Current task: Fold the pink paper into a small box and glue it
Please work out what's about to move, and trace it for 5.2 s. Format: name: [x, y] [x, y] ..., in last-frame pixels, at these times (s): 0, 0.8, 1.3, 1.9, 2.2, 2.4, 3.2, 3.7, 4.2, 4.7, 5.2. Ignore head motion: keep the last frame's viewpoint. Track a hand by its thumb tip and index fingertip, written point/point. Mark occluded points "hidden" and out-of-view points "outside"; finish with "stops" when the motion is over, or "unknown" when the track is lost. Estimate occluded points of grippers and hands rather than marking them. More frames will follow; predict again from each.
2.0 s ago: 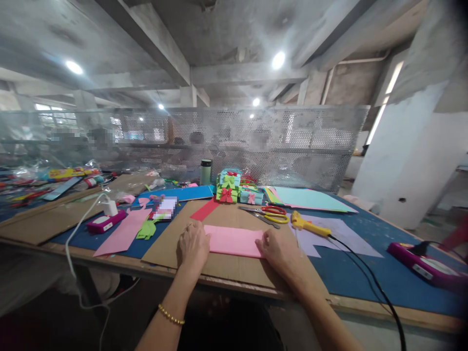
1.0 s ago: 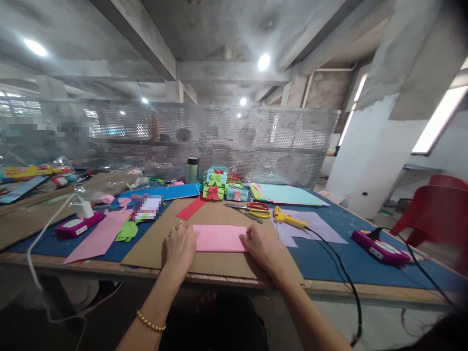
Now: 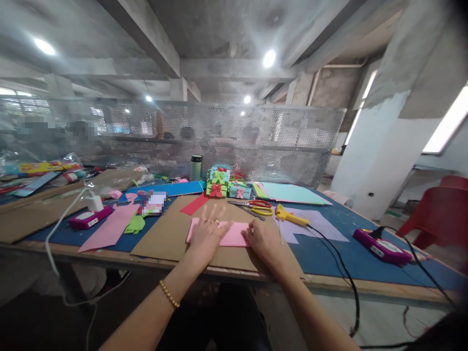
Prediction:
left hand: [218, 230]/[230, 221] [214, 236]/[232, 230] [214, 236]/[232, 229] [212, 236]/[230, 230] [212, 236]/[230, 230] [212, 236]/[230, 230] [212, 236]/[229, 230] [236, 243]/[226, 244] [231, 246]/[225, 245] [209, 244]/[204, 243] [190, 245]/[186, 247]
right hand: [247, 231]/[252, 231] [238, 254]/[237, 260] [253, 253]/[256, 264] [239, 246]/[248, 252] [242, 249]/[251, 253] [248, 251]/[257, 254] [241, 241]/[242, 239] stops

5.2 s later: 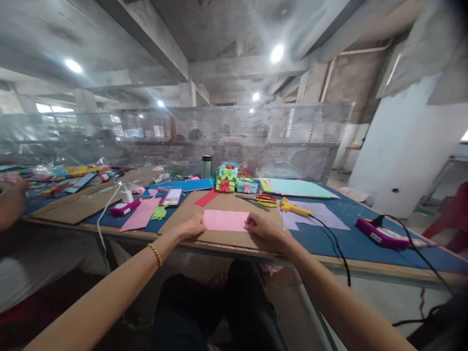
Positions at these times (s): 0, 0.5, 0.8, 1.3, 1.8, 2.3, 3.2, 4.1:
left hand: [204, 230]/[201, 232] [203, 223]/[199, 221] [209, 221]/[208, 217] [217, 241]/[209, 233] [250, 247]/[243, 225] [252, 259]/[243, 223] [252, 261]/[243, 223] [232, 260]/[231, 229]
right hand: [247, 227]/[247, 225] [248, 227]/[248, 225] [248, 227]/[248, 225] [247, 227]/[248, 225] [249, 226]/[249, 225] [243, 236]/[241, 234] [256, 238]/[258, 238] [241, 249]/[246, 237]

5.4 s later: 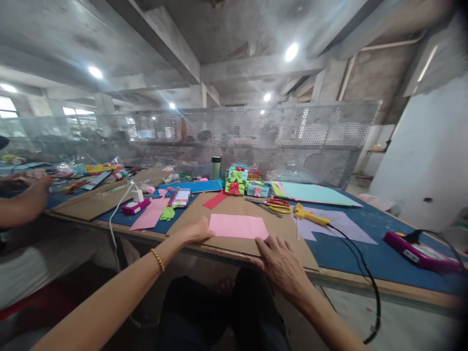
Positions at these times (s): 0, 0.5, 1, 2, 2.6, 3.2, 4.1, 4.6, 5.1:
folded pink paper: [238, 226] [237, 226] [232, 226] [242, 231] [242, 232] [242, 242] [243, 235] stops
left hand: [213, 235]/[206, 236] [212, 223]/[210, 222] [212, 229]/[213, 231] [239, 249]/[238, 233] [241, 255]/[240, 233] [222, 248]/[226, 252] [227, 240]/[227, 244] [207, 248]/[202, 223] [212, 257]/[209, 229]
right hand: [250, 259]/[256, 245] [253, 258]/[257, 243] [252, 255]/[259, 247] [247, 239]/[245, 233] [266, 240]/[261, 235] [273, 261]/[265, 257] [262, 249]/[260, 253] [280, 259]/[282, 238] [281, 264]/[280, 242]

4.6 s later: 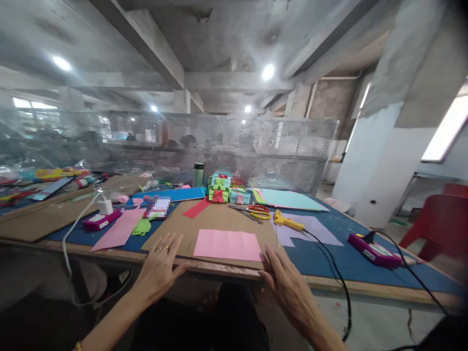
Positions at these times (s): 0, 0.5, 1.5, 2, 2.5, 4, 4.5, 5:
left hand: [187, 263]/[182, 235] [193, 273]/[189, 242] [205, 250]/[209, 251] [208, 248]/[210, 254] [219, 248]/[217, 252] [230, 254]/[231, 255] [232, 261]/[234, 260] [237, 262]/[248, 258]
right hand: [262, 269]/[263, 246] [263, 274]/[262, 251] [250, 254]/[246, 256] [248, 254]/[245, 259] [247, 250]/[248, 254] [247, 251]/[254, 252] [255, 252]/[254, 250] [261, 246]/[254, 243]

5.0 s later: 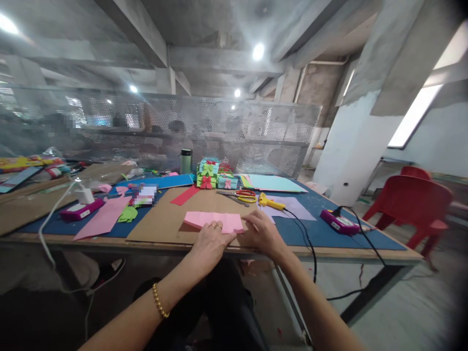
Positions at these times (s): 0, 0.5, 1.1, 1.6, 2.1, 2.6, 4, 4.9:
left hand: [224, 238]/[234, 234] [224, 240]/[234, 231] [222, 238]/[230, 233] [225, 235]/[229, 234] [226, 237]/[232, 233] [225, 237]/[230, 234] [191, 225]/[187, 229] [184, 224]/[185, 224]
right hand: [246, 224]/[239, 222] [243, 235]/[238, 231] [237, 243]/[240, 241] [237, 245]/[241, 242] [235, 246]/[237, 236] [234, 242]/[237, 235] [219, 248]/[220, 232] [221, 248]/[221, 229]

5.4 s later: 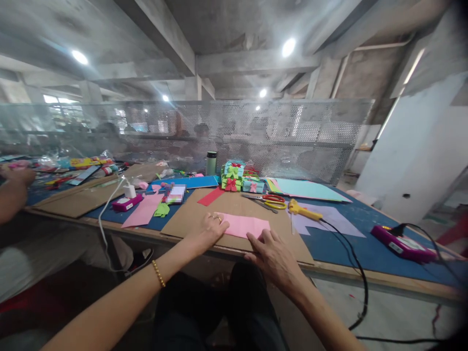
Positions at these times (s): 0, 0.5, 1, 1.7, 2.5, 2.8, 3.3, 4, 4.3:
left hand: [222, 227]/[225, 228] [235, 251]/[233, 231] [235, 251]/[220, 229] [227, 253]/[217, 230] [224, 252]/[215, 224] [230, 255]/[223, 231] [230, 259]/[233, 232] [229, 263]/[239, 234] [228, 262]/[238, 234]
right hand: [248, 255]/[248, 235] [248, 255]/[248, 236] [249, 255]/[248, 235] [248, 255]/[248, 235] [248, 254]/[248, 235] [248, 254]/[248, 235] [247, 255]/[248, 236] [245, 255]/[245, 242] [249, 254]/[251, 247]

